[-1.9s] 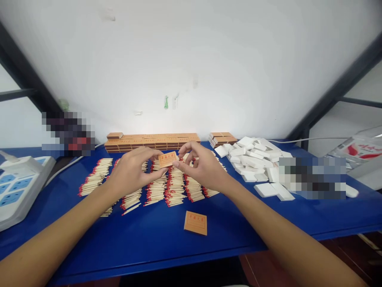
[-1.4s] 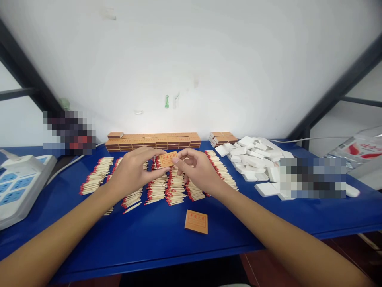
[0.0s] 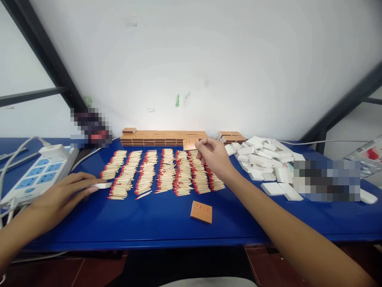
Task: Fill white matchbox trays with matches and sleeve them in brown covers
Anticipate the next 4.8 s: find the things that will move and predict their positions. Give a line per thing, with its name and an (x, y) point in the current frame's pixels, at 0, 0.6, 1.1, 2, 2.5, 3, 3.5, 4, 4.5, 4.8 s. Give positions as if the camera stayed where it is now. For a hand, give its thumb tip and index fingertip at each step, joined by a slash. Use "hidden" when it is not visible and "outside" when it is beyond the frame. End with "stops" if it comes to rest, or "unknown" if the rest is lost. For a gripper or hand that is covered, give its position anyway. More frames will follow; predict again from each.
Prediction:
brown matchbox sleeve: (190, 144) (190, 144) (189, 145) (190, 145) (190, 146) (192, 144) (186, 147) (182, 159) (185, 163) (187, 161)
white matchbox tray: (103, 186) (103, 179) (103, 180) (91, 178) (92, 194) (93, 190) (169, 148) (180, 148) (183, 150) (185, 146)
left hand: (97, 187)/(102, 185) (100, 174)/(106, 167) (101, 186)/(105, 174) (85, 188)/(91, 169) (85, 204)/(89, 178) (86, 197)/(92, 175) (167, 155)/(167, 140) (180, 146)/(181, 147) (180, 157)/(181, 153) (188, 165)/(183, 156)
right hand: (193, 142)/(198, 149) (193, 142)/(198, 149) (192, 143)/(197, 150) (193, 142)/(198, 149) (194, 143)/(199, 149) (196, 141)/(201, 147) (190, 145)/(195, 143) (185, 151)/(182, 147) (185, 147)/(188, 151) (187, 144)/(191, 149)

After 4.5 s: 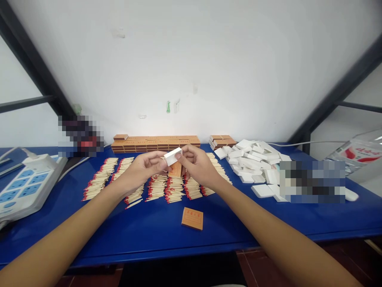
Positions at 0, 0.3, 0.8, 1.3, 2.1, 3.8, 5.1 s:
brown matchbox sleeve: (175, 170) (177, 167) (167, 161) (151, 162) (155, 182) (53, 233) (55, 209)
brown matchbox sleeve: (192, 218) (192, 218) (192, 218) (192, 218) (177, 174) (183, 153) (183, 154)
white matchbox tray: (173, 156) (175, 153) (211, 132) hidden hidden hidden hidden
left hand: (169, 164)/(171, 160) (177, 172)/(173, 163) (168, 160)/(167, 152) (157, 151)/(158, 156) (176, 186)/(174, 169) (88, 203)/(88, 205) (87, 205)/(88, 193)
right hand: (174, 154)/(178, 158) (177, 150)/(182, 156) (217, 129)/(221, 136) (247, 132)/(248, 136) (181, 183)/(180, 172) (183, 154)/(192, 160) (182, 155)/(192, 161)

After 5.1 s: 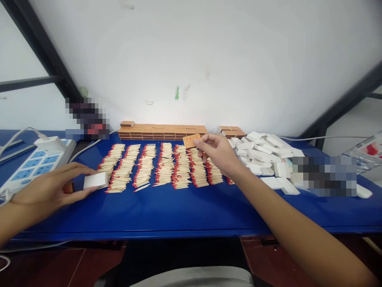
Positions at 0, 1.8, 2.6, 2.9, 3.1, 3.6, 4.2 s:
brown matchbox sleeve: (67, 187) (138, 165) (159, 160) (161, 162) (166, 164) (181, 138) (171, 132)
brown matchbox sleeve: (192, 141) (195, 141) (273, 123) (274, 120) (221, 126) (204, 136) (182, 149)
white matchbox tray: (95, 181) (161, 145) hidden hidden hidden hidden hidden
left hand: (97, 186)/(97, 175) (158, 137)/(161, 151) (180, 136)/(181, 143) (183, 140)/(182, 147) (184, 145)/(181, 140) (184, 144)/(178, 140) (175, 135)/(168, 132)
right hand: (192, 141)/(201, 148) (200, 141)/(203, 147) (277, 120)/(279, 127) (276, 117)/(278, 127) (225, 122)/(226, 131) (193, 139)/(193, 136) (183, 151)/(189, 153)

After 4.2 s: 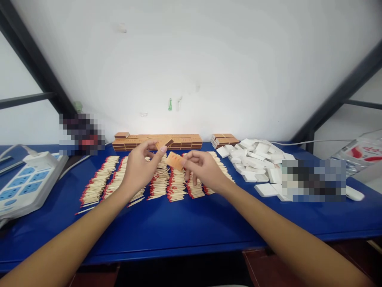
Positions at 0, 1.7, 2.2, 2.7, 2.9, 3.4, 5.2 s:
brown matchbox sleeve: (165, 143) (114, 127) (126, 131) (125, 133) (124, 131) (122, 126) (121, 131)
brown matchbox sleeve: (175, 161) (113, 122) (126, 128) (121, 133) (121, 130) (123, 122) (122, 127)
left hand: (169, 148)/(162, 143) (120, 129)/(109, 126) (126, 134)/(116, 132) (126, 131)/(115, 127) (132, 129)/(123, 128) (126, 121)/(118, 126) (129, 134)/(108, 136)
right hand: (176, 163)/(183, 164) (185, 155)/(187, 162) (186, 157)/(187, 164) (186, 159)/(188, 165) (187, 160)/(188, 165) (188, 160)/(189, 165) (192, 159)/(192, 164)

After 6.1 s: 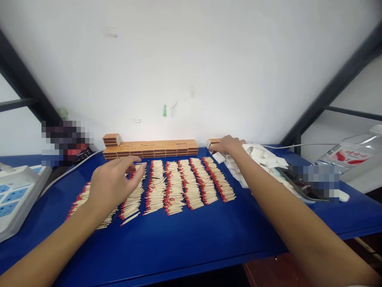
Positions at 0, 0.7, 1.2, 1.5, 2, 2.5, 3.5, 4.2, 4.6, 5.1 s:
brown matchbox sleeve: hidden hidden hidden hidden (173, 179) (169, 176) (180, 171) (185, 168) (193, 180) (193, 176)
white matchbox tray: hidden hidden hidden hidden hidden hidden (161, 175) (154, 172) (162, 170) (173, 168)
bunch of red-tipped matches: hidden hidden hidden hidden hidden hidden (161, 174) (154, 170) (162, 168) (173, 167)
brown matchbox sleeve: hidden (223, 140) (247, 213) (241, 216) stops
left hand: (143, 164)/(139, 161) (143, 165)/(140, 163) (158, 176)/(155, 176) (159, 177)/(156, 178) (169, 189)/(167, 174) (167, 185)/(164, 174) (166, 184)/(162, 167) (161, 178)/(157, 166) (167, 175)/(167, 165) (180, 174)/(179, 165)
right hand: (210, 150)/(221, 145) (214, 148)/(231, 137) (234, 224)/(239, 192) (244, 217)/(234, 204) (177, 187)/(171, 175) (175, 181)/(178, 174) (182, 169)/(193, 177) (185, 165)/(197, 173) (179, 168)/(181, 168) (178, 168)/(179, 170)

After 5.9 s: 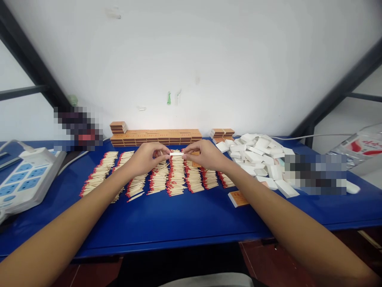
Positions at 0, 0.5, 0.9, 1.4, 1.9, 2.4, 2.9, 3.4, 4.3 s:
brown matchbox sleeve: (194, 163) (195, 153) (195, 153) (196, 151) (273, 142) (238, 147) (202, 153) (199, 162) hidden
white matchbox tray: (177, 155) (176, 153) (177, 151) (176, 150) (259, 141) hidden hidden hidden hidden
brown matchbox sleeve: (239, 199) (239, 199) (239, 199) (239, 199) (239, 199) (235, 194) (181, 153) (182, 153) (202, 166)
white matchbox tray with matches: hidden hidden hidden hidden hidden hidden hidden (170, 155) (184, 157)
left hand: (171, 156)/(171, 156) (170, 156)/(170, 155) (169, 153)/(170, 151) (171, 148)/(171, 149) (173, 151)/(173, 153) (184, 168)/(183, 167) (177, 161)/(176, 150) (179, 160)/(175, 148) (188, 164)/(185, 153)
right hand: (182, 156)/(182, 158) (183, 155)/(180, 154) (184, 152)/(182, 152) (184, 147)/(183, 148) (255, 134)/(254, 137) (240, 199)/(235, 193) (186, 157)/(184, 147) (185, 149)/(190, 158) (189, 158)/(192, 161)

